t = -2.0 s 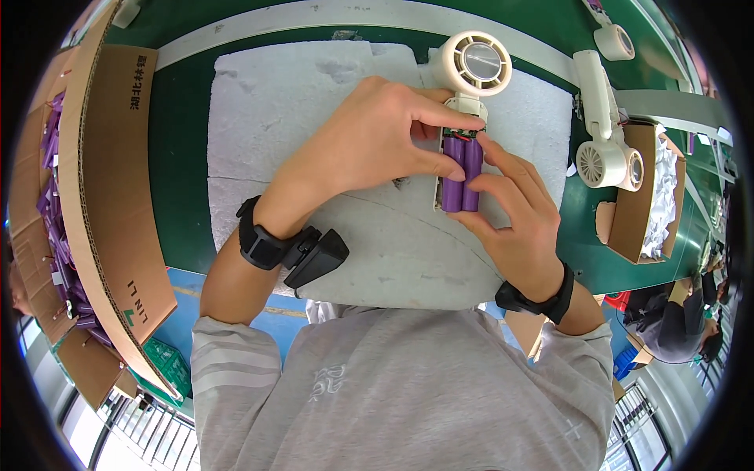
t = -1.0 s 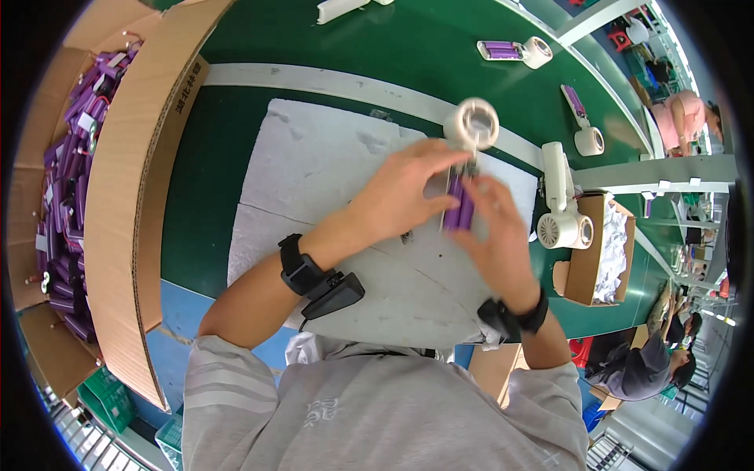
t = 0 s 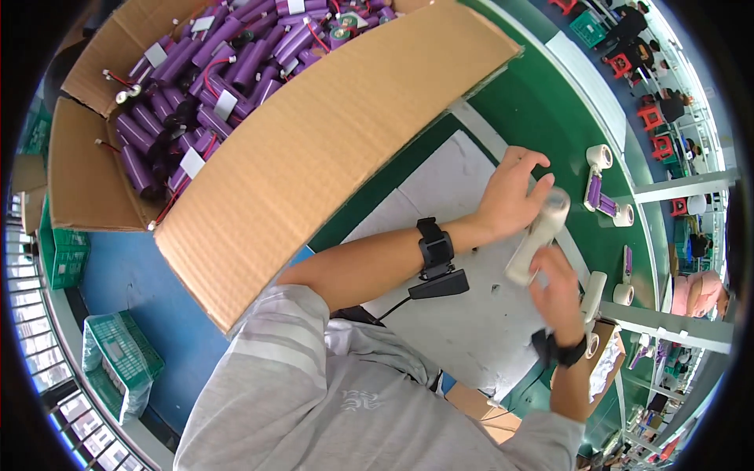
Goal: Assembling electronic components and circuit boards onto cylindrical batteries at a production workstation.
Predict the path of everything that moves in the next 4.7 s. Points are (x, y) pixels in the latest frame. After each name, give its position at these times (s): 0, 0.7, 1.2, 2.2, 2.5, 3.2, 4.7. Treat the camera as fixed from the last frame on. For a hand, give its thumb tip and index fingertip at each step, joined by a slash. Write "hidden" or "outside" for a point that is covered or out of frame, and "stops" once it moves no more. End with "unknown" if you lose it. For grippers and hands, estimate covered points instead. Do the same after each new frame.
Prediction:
cream handheld fan: (541, 233) (541, 279) stops
bunch of purple battery packs: hidden hidden hidden (187, 57) (181, 35) (481, 122) (422, 189)
left hand: (545, 184)/(544, 164) (221, 105)/(224, 31) (219, 62)/(198, 19) (205, 65)/(187, 41) (203, 48)/(174, 31) (459, 162)/(454, 103) (214, 86)/(189, 25)
right hand: (533, 278)/(537, 268) (503, 306)/(508, 305) (503, 303)/(506, 301) (501, 303)/(505, 300) (501, 300)/(505, 297) (502, 303)/(505, 300) (504, 305)/(507, 303)

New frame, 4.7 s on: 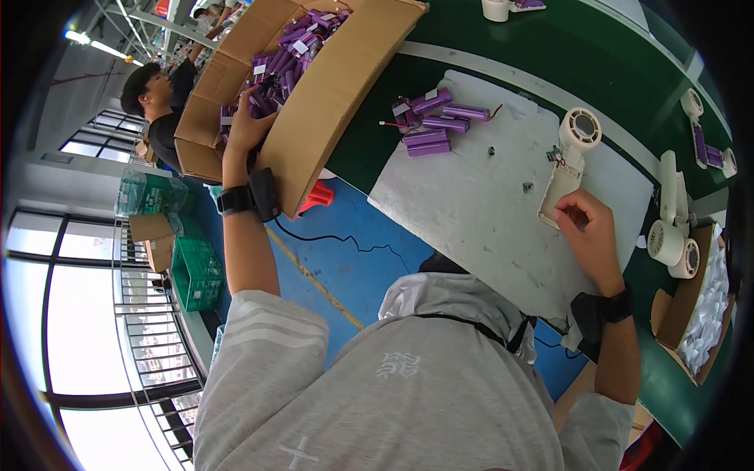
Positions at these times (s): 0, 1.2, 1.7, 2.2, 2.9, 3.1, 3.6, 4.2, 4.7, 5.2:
bunch of purple battery packs: hidden hidden hidden hidden (238, 112) (237, 111) (205, 74) (416, 87) (418, 99) (416, 95)
left hand: (280, 115)/(248, 87) (261, 122)/(243, 99) (256, 121)/(239, 101) (261, 116)/(249, 103) (254, 114)/(238, 99) (249, 111)/(229, 96) (226, 71)/(202, 53) (440, 99)/(435, 69) (429, 106)/(419, 78) (454, 160)/(464, 128)

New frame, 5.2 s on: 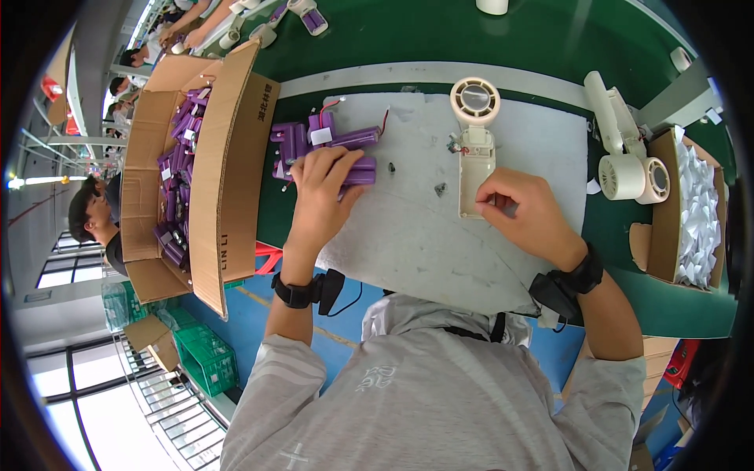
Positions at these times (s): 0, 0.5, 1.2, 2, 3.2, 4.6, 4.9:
cream handheld fan: (476, 144) (476, 144) (510, 136) (502, 137) (517, 143) stops
purple battery pack with wire: (352, 171) (556, 175) (575, 130) (536, 154) (548, 191) (547, 185) (549, 182)
left hand: (363, 187)/(358, 153) (510, 173)/(516, 116) (497, 165)/(498, 142) (491, 152)/(489, 138) (494, 179)/(503, 165) (498, 171)/(501, 162) (497, 166)/(506, 150)
right hand: (483, 207)/(486, 201) (514, 171)/(530, 133) (552, 137)/(570, 115) (571, 139)/(582, 116) (521, 178)/(531, 175) (515, 174)/(514, 158) (514, 173)/(510, 157)

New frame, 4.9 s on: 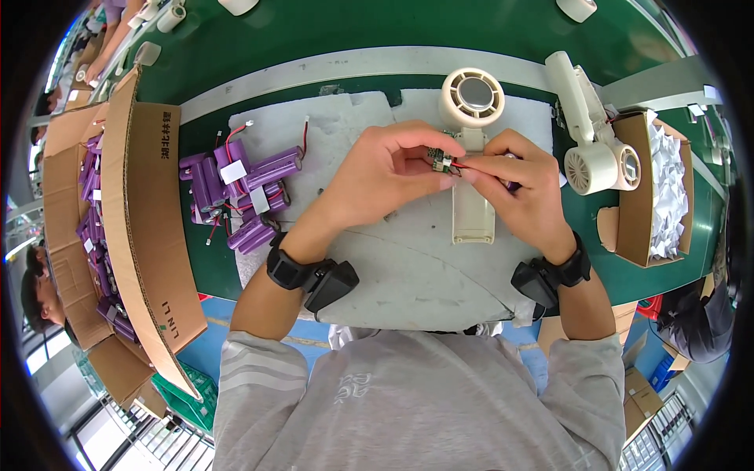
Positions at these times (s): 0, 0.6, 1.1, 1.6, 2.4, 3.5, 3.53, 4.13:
purple battery pack with wire: (510, 179) (505, 185) (504, 186) (505, 176) (509, 175) (504, 187) (504, 188) (515, 203)
left hand: (451, 175)/(461, 154) (441, 175)/(453, 138) (441, 175)/(465, 143) (444, 168)/(460, 137) (450, 172)/(463, 134) (456, 170)/(467, 141) (456, 170)/(469, 141) (460, 166)/(487, 155)
right hand: (470, 177)/(465, 160) (470, 180)/(465, 169) (470, 176)/(468, 169) (463, 165)/(470, 137) (472, 161)/(477, 137) (479, 165)/(480, 150) (480, 166)/(480, 150) (502, 223)/(491, 146)

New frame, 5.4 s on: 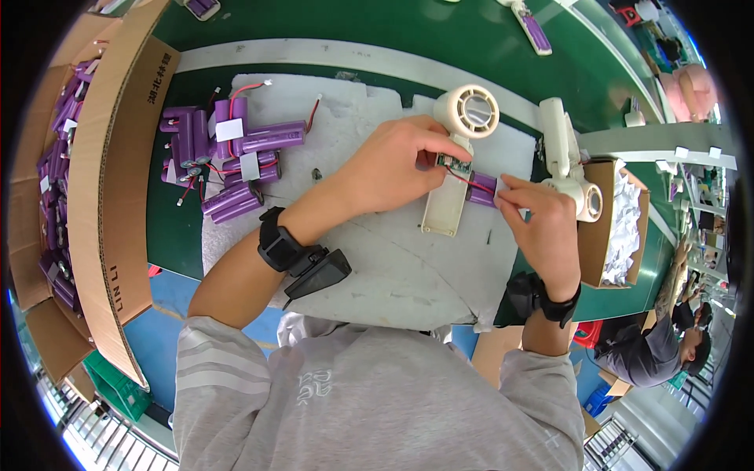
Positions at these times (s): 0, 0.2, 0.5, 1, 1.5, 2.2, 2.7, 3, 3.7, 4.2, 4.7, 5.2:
cream handheld fan: (456, 157) (455, 160) (455, 160) (451, 160) (461, 145) (463, 141) (447, 142) (443, 143) (428, 149) outside stops
purple battery pack with wire: (489, 191) (490, 192) (491, 189) (495, 187) (479, 227) (462, 210) (447, 199) (444, 191) (426, 194) outside stops
purple battery pack with wire: (273, 137) (273, 137) (273, 137) (273, 137) (273, 137) (273, 137) (273, 137) (273, 137) (273, 137) (313, 127) (384, 116) (412, 158)
left hand: (440, 174)/(467, 158) (438, 175)/(468, 161) (441, 174)/(470, 159) (441, 174)/(467, 162) (431, 170)/(459, 153) (438, 170)/(462, 154) (442, 166)/(458, 155) (440, 178)/(465, 154) (439, 187)/(461, 145) (325, 133)/(339, 110) (392, 105)/(431, 80) (429, 140)/(444, 129)
right hand: (505, 203)/(507, 195) (505, 203)/(506, 197) (504, 199)/(506, 191) (548, 195)/(550, 172) (480, 250)/(463, 181) (455, 259)/(458, 181) (442, 238)/(454, 198) (440, 231)/(454, 201) (441, 219)/(450, 161) (541, 123)/(561, 90) outside outside

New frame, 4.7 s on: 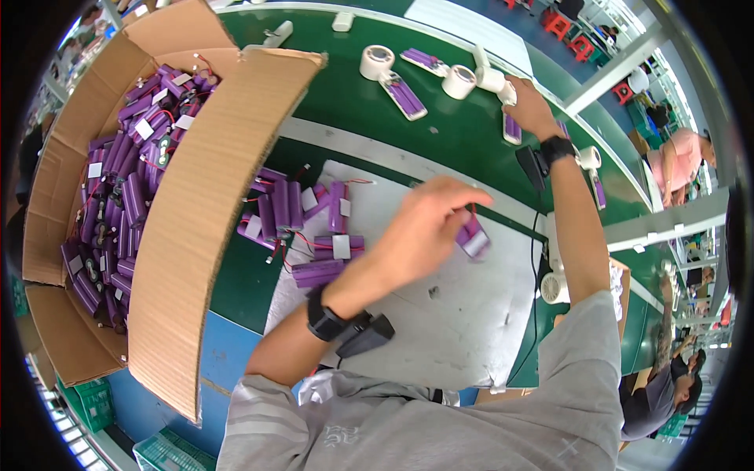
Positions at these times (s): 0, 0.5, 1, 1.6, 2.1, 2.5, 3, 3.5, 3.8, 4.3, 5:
cream handheld fan: (487, 72) (501, 68) (560, 249) (492, 270) (470, 295) (473, 275) (479, 269) stops
purple battery pack with wire: (471, 234) (465, 259) (450, 213) (464, 200) (501, 262) (500, 277) (484, 298) (517, 286) (513, 290) (505, 294) (505, 294)
left hand: (456, 218)/(486, 205) (468, 244)/(479, 235) (449, 201)/(458, 188) (454, 189)/(461, 169) (493, 248)/(507, 231) (451, 294)/(462, 272) (452, 285)/(464, 271) (451, 278)/(464, 274) (461, 278)/(474, 266) (479, 276)/(477, 276) (461, 283)/(475, 272)
right hand: (504, 104)/(505, 77) (501, 89)/(506, 67) (609, 208)/(569, 187) (478, 261)/(494, 216) (505, 274)/(522, 230) (474, 286)/(485, 269) (463, 295)/(478, 288) (484, 291)/(495, 275) (484, 286)/(491, 268) (476, 283)/(482, 271) (476, 282)/(479, 273)

